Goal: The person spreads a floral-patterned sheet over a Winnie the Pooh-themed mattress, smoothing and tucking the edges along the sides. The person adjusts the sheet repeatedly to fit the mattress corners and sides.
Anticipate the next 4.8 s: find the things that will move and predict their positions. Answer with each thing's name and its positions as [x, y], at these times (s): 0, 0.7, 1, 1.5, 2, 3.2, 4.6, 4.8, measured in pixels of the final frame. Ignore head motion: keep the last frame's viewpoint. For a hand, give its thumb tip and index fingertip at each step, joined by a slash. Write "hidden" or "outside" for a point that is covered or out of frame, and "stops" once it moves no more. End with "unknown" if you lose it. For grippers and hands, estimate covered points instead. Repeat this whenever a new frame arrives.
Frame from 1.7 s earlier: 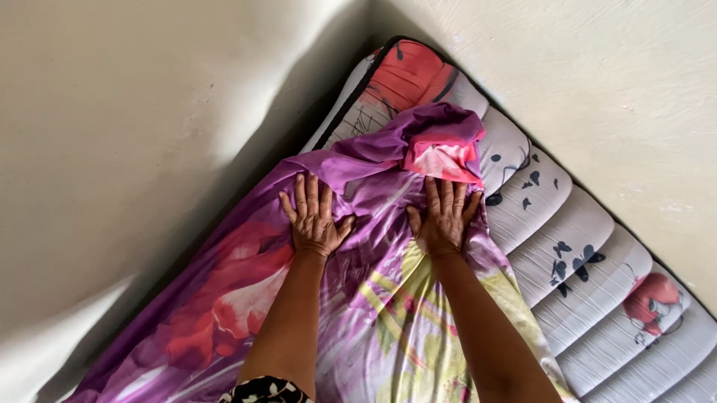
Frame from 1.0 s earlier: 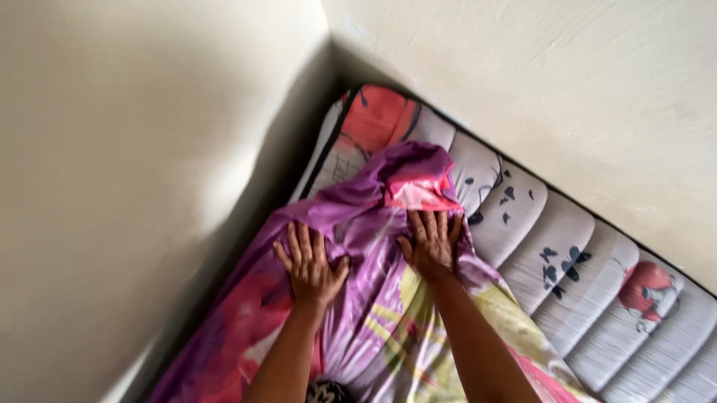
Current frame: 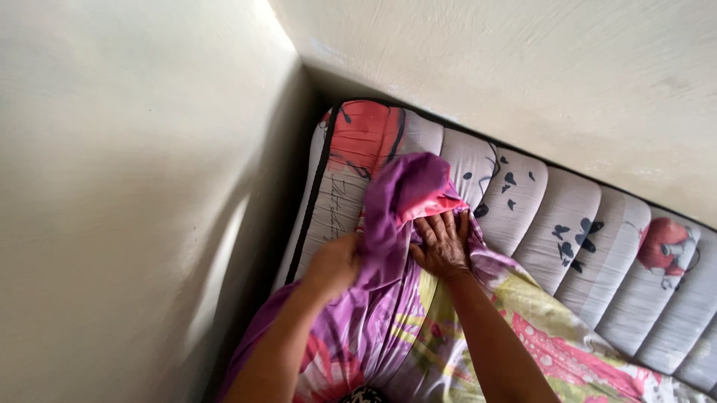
floral bed sheet: [381, 325] [383, 311] [388, 309] [402, 297] [412, 281] [402, 259] [467, 300] [473, 303]
left hand: [354, 254]/[355, 240] [312, 142]/[297, 129] [335, 160]/[319, 143] [337, 164]/[318, 146] [338, 166]/[328, 163] [326, 136]/[319, 141] [316, 136]/[305, 132] [369, 163]/[352, 145]
right hand: [406, 244]/[415, 214] [407, 241]/[415, 209] [408, 245]/[418, 212] [431, 171]/[433, 165] [404, 145]/[408, 139] [368, 104]/[382, 98] [570, 270]/[585, 250] [551, 273]/[576, 251]

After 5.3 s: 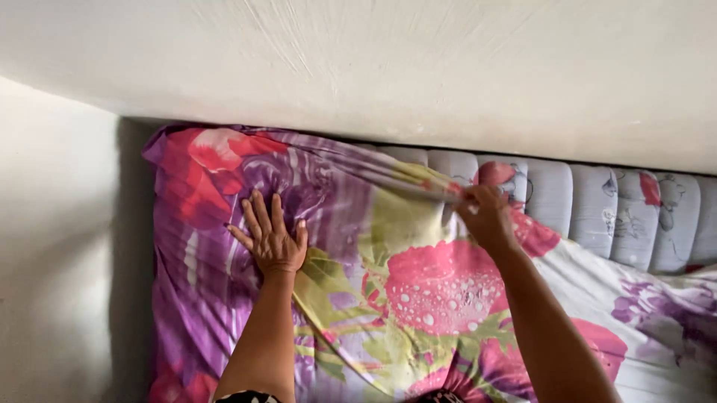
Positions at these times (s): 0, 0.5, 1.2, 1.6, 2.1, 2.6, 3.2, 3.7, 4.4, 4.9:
floral bed sheet: [403, 285] [406, 289] [412, 278] [410, 281] [406, 278] [396, 281] [414, 283] [428, 292] [453, 283] [453, 280]
left hand: [302, 220]/[276, 195] [304, 224]/[277, 199] [304, 223]/[277, 198] [303, 223]/[276, 198] [300, 224]/[275, 199] [301, 221]/[275, 197] [302, 222]/[274, 197] [300, 221]/[274, 197] [419, 224]/[408, 191] [419, 225]/[405, 193]
right hand: [461, 201]/[465, 194] [470, 213]/[476, 204] [429, 192]/[428, 177] [387, 162]/[408, 161] [383, 152]/[402, 157] [321, 170]/[334, 145] [374, 217]/[376, 184] [530, 215]/[551, 193] [587, 180]/[608, 167] [493, 179]/[504, 160]

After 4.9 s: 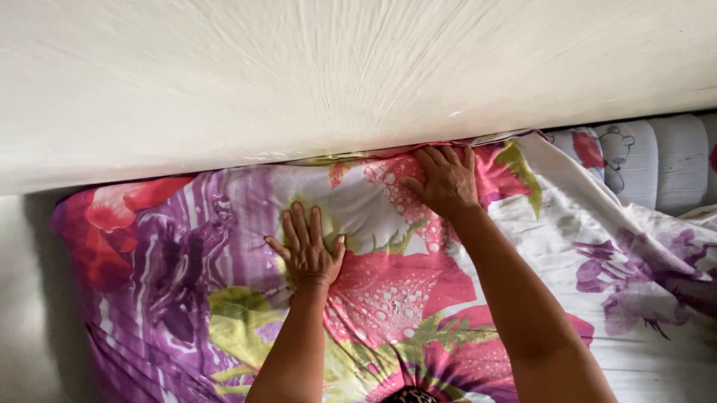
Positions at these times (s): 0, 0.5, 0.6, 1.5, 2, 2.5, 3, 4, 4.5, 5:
floral bed sheet: [392, 285] [388, 284] [386, 282] [436, 284] [436, 284] [436, 284] [436, 284] [507, 277] [489, 265] [474, 266]
left hand: [341, 237]/[314, 208] [342, 235]/[315, 208] [343, 235]/[315, 208] [347, 235]/[317, 208] [339, 234]/[314, 207] [471, 248]/[466, 192] [464, 242]/[462, 188] stops
right hand: [402, 178]/[415, 152] [391, 160]/[416, 152] [390, 168]/[406, 152] [572, 198]/[603, 176] [560, 197]/[594, 178] [555, 194]/[586, 177] [549, 192]/[580, 171] [650, 168]/[651, 164] [640, 129]/[663, 121] [540, 172]/[550, 139]

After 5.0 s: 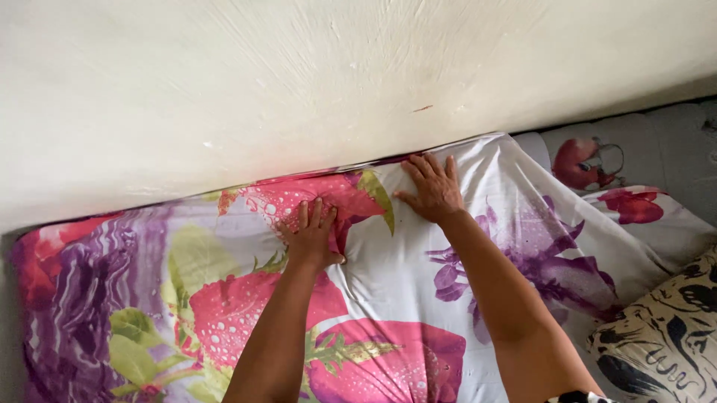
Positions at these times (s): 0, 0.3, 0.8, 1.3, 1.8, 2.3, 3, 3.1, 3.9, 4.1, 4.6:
floral bed sheet: [364, 285] [364, 285] [361, 283] [367, 284] [384, 280] [386, 268] [372, 270] [371, 268] [404, 256] [407, 255] [401, 258]
left hand: [340, 258]/[335, 209] [342, 252]/[333, 209] [331, 196]/[311, 178] [331, 195]/[311, 180] [469, 247]/[468, 193] [497, 257]/[489, 198] [493, 252]/[485, 198] [494, 251]/[486, 197] [483, 258]/[482, 199] [478, 257]/[479, 201] [486, 256]/[482, 200]
right hand: [393, 191]/[405, 162] [382, 169]/[411, 168] [384, 169]/[410, 168] [582, 224]/[585, 192] [622, 256]/[640, 240] [669, 240]/[678, 230] [618, 229]/[627, 221] [615, 227]/[622, 221] [616, 234]/[623, 224] [612, 233]/[620, 225] [614, 237]/[615, 227]

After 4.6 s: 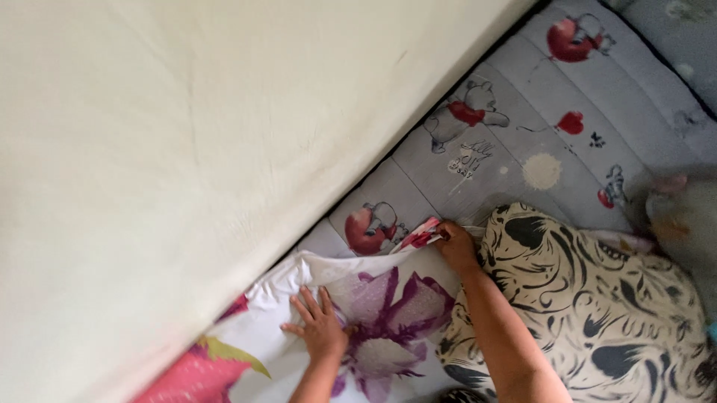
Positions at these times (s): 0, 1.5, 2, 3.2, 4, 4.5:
floral bed sheet: [314, 341] [309, 342] [320, 332] [320, 332] [314, 364] [293, 376]
cream and black patterned pillow: [583, 319] [583, 319] [561, 344] [605, 317] [579, 304] [579, 304]
left hand: [348, 330]/[321, 288] [465, 226]/[476, 217] [498, 292]/[465, 255] [486, 286]/[474, 269] [280, 284]/[276, 287] [293, 288]/[278, 283]
right hand: [440, 242]/[436, 234] [513, 225]/[511, 216] [566, 256]/[575, 251] [587, 225]/[579, 218] [413, 189]/[411, 185] [401, 197]/[398, 192]

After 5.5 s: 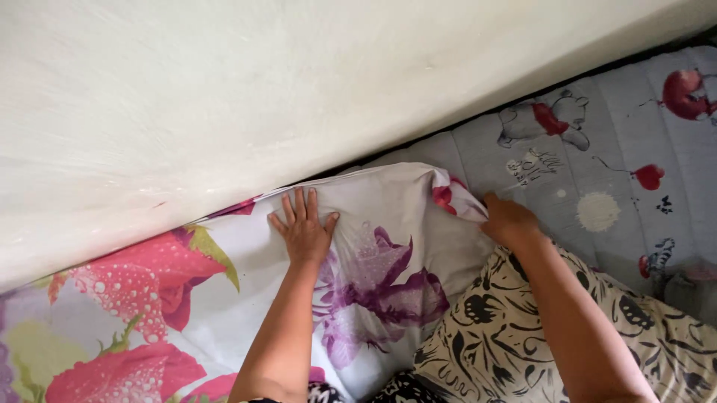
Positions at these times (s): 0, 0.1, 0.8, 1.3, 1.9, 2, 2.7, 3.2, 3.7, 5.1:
floral bed sheet: [258, 297] [250, 293] [292, 269] [301, 275] [311, 266] [309, 263] [378, 251] [420, 242] [420, 223] [491, 211]
grey pillow with colored tufts: [692, 291] [692, 291] [692, 291] [692, 291] [692, 291] [692, 291] [692, 291] outside outside outside
left hand: [336, 217]/[311, 191] [336, 218]/[311, 192] [336, 217]/[310, 192] [340, 208]/[312, 185] [440, 219]/[415, 170] [439, 219]/[413, 171] [447, 218]/[420, 169] [442, 214]/[410, 168] [540, 197]/[537, 156] [562, 200]/[555, 157]
right hand: [481, 224]/[485, 199] [482, 220]/[481, 208] [503, 190]/[504, 179] [429, 200]/[431, 185] [558, 198]/[552, 197] [559, 233]/[555, 230] [648, 231]/[659, 219] [697, 310]/outside [626, 301]/[625, 310] [650, 310]/[651, 314]

